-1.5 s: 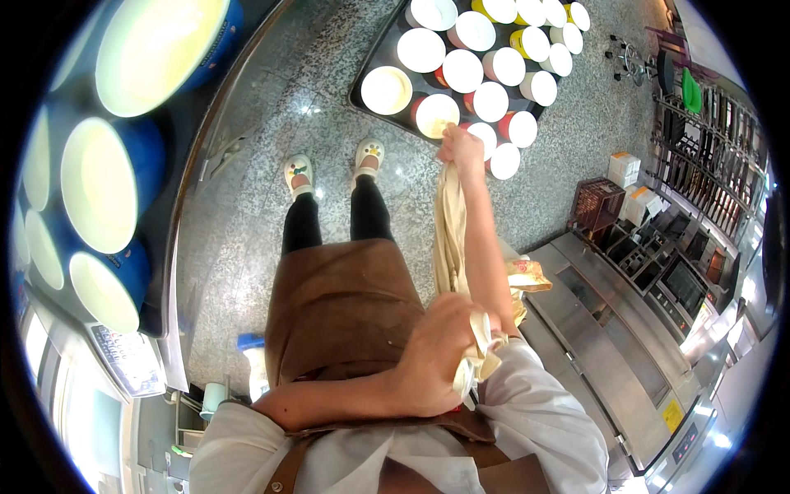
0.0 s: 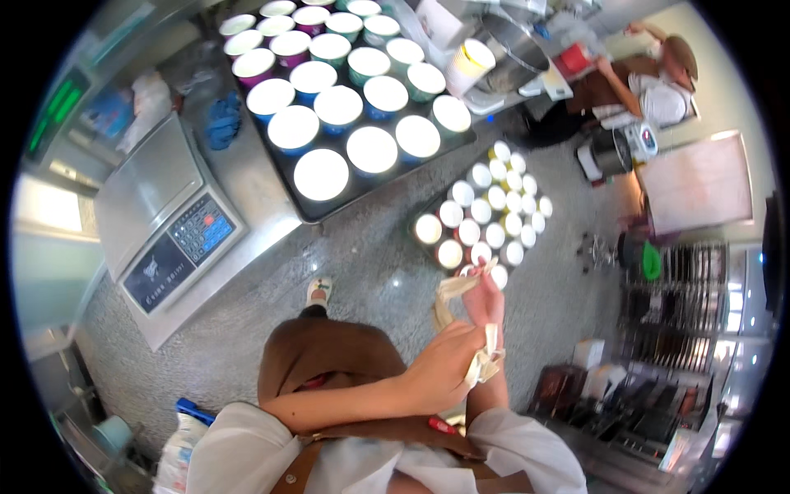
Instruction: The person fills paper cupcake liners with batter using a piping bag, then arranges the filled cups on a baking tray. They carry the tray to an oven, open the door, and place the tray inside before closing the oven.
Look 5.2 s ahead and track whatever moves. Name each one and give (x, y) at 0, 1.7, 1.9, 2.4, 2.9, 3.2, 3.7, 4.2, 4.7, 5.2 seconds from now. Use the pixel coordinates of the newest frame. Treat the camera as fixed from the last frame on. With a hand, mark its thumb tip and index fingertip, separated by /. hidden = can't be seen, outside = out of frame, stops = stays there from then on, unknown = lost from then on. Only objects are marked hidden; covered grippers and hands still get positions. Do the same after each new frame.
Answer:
cream piping bag: (467, 315) (262, 466) (277, 469) (252, 435) (205, 361) (200, 321) (213, 289) (205, 282) (207, 276) (209, 275)
left hand: (483, 367)/(493, 350) outside outside (252, 458)/(237, 432) (213, 367)/(212, 356) (202, 315)/(203, 314) (214, 283)/(217, 284) (205, 276)/(208, 278) (207, 271)/(211, 274) (210, 269)/(214, 273)
right hand: (486, 273)/(483, 261) (314, 400)/(298, 384) (332, 407)/(316, 390) (278, 422)/(279, 403) (282, 337)/(285, 294) (401, 76)/(406, 56) (377, 55)/(367, 35) (372, 58)/(362, 38) (367, 56)/(361, 38) (370, 57)/(369, 42)

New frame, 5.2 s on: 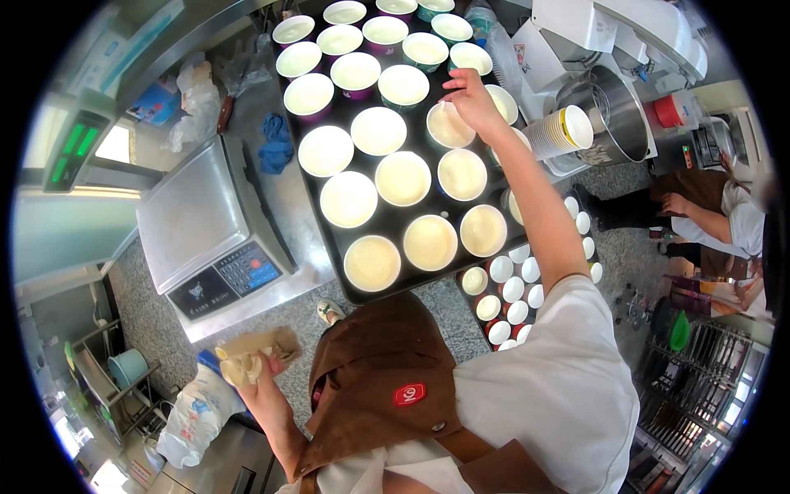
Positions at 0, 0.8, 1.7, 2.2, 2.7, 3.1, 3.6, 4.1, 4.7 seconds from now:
cream piping bag: (254, 354) (244, 358) (192, 333) (200, 313) (196, 312) (191, 322) (188, 322) (197, 314) (192, 317)
left hand: (255, 350)/(259, 351) (248, 354)/(249, 351) (190, 331)/(188, 316) (204, 309)/(206, 302) (202, 308)/(204, 300) (194, 320)/(194, 309) (190, 317)/(191, 309) (203, 310)/(203, 301) (197, 312)/(197, 304)
right hand: (450, 97)/(451, 74) (267, 178)/(253, 158) (279, 158)/(272, 132) (461, 138)/(466, 96) (450, 114)/(453, 76) (262, 160)/(257, 135) (277, 157)/(267, 134) (440, 136)/(455, 103) (439, 112)/(449, 94)

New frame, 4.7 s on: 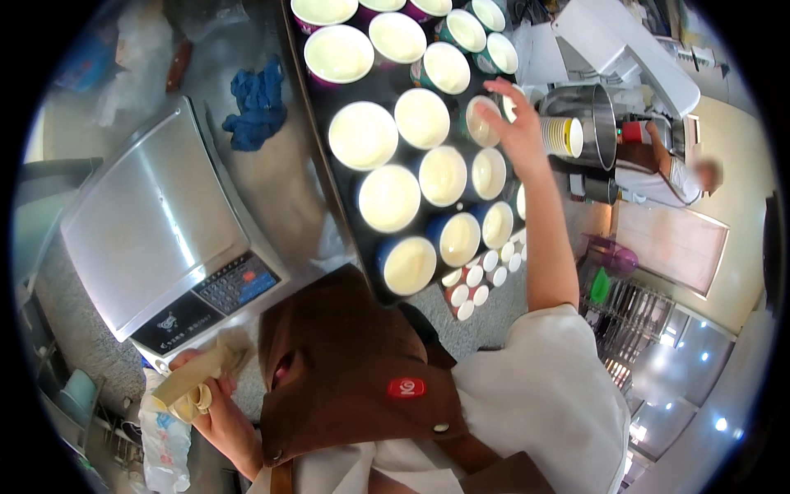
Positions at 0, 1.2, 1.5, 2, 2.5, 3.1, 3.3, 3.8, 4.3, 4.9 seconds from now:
cream piping bag: (197, 378) (206, 370) (207, 369) (210, 371) (203, 372) (186, 366) (189, 363) (198, 356) stops
blue cloth: (255, 106) (255, 106) (255, 106) (255, 106) (258, 86) (253, 97) (256, 108) stops
left hand: (202, 369)/(196, 358) (210, 361)/(206, 349) (210, 360)/(202, 345) (214, 363)/(211, 355) (203, 368)/(199, 358) (189, 359)/(186, 349) (191, 356)/(190, 348) (201, 348)/(200, 344) stops
right hand: (480, 108)/(487, 89) (461, 126)/(488, 74) (464, 125)/(483, 75) (498, 114)/(508, 70) (240, 141)/(237, 102) (254, 130)/(245, 100) (412, 103)/(446, 77) (474, 125)/(513, 120) (476, 139)/(500, 103) (475, 128)/(489, 83)

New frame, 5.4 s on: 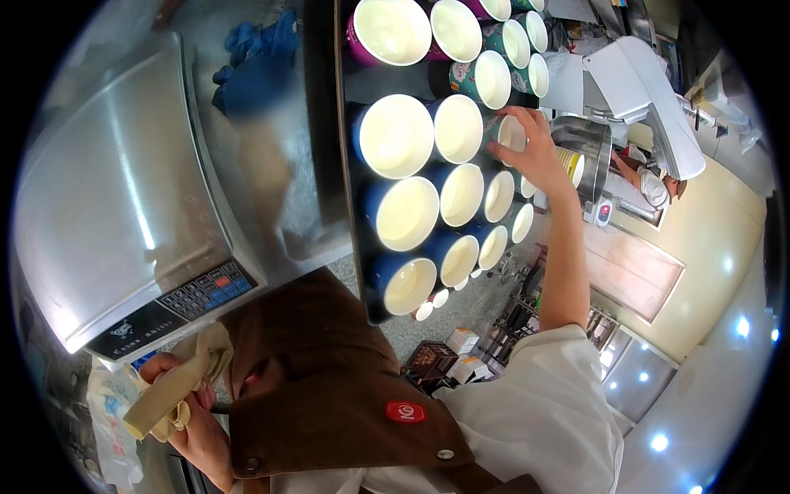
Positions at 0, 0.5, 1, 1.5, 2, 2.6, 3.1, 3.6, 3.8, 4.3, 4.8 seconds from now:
cream piping bag: (176, 388) (180, 390) (175, 400) (188, 426) (205, 427) (256, 453) (267, 465) (273, 473) (271, 474) (266, 481) (265, 486)
left hand: (173, 374)/(175, 369) (174, 380)/(179, 375) (173, 394)/(171, 379) (186, 420)/(181, 404) (209, 431)/(185, 406) (263, 458)/(237, 425) (272, 470)/(250, 446) (278, 470)/(266, 450) (274, 471)/(264, 455) (270, 477)/(261, 462) (268, 481)/(263, 469)
right hand: (494, 146)/(503, 112) (494, 146)/(495, 128) (529, 172)/(539, 155) (490, 253)/(492, 231) (481, 279)/(488, 256) (485, 217)/(504, 185) (471, 194)/(493, 153) (483, 206)/(497, 170) (487, 211)/(495, 179) (480, 191)/(492, 176) (479, 180)/(486, 176)

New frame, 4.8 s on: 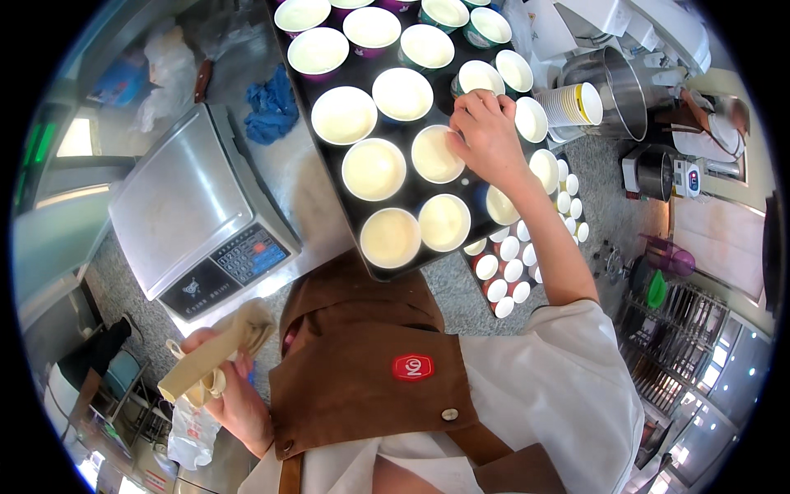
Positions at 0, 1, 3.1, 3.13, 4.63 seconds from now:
cream piping bag: (214, 354) (199, 388) (217, 336) (217, 336) (202, 327)
blue cloth: (270, 107) (270, 103) (265, 126) stops
left hand: (216, 349)/(219, 343) (197, 388)/(193, 371) (220, 344)/(204, 313) (221, 345)/(205, 313) (203, 330)/(208, 318)
right hand: (458, 133)/(461, 126) (267, 116)/(263, 97) (479, 224)/(487, 188) (478, 223)/(486, 185) (414, 266)/(395, 195)

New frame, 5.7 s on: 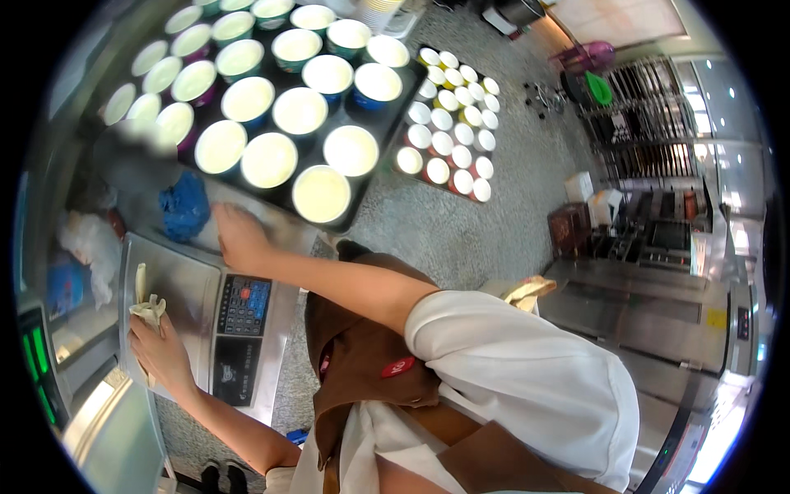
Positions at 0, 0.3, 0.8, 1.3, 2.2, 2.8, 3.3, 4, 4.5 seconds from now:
cream piping bag: (147, 311) (159, 312) (158, 323) stops
red paper cup of batter: (409, 161) (409, 161) (409, 161) (404, 159) (448, 123) (364, 105) (373, 120) stops
red paper cup of batter: (437, 172) (437, 172) (437, 172) (427, 170) (474, 157) (474, 159) (470, 143) (329, 52) (284, 60)
left hand: (158, 314)/(134, 311) (178, 322)/(137, 314) (418, 221)/(406, 198) (408, 180)/(400, 145) (442, 145)/(436, 97) (364, 120)/(343, 80) (369, 124)/(329, 100) (232, 101)/(214, 94) (224, 84)/(216, 88)
right hand: (223, 239)/(217, 207) (310, 291)/(294, 267) (442, 195)/(451, 177) (415, 180)/(434, 153) (471, 169)/(482, 134) (473, 172)/(482, 131) (472, 157)/(476, 111) (334, 70)/(327, 9) (291, 77)/(276, 20)

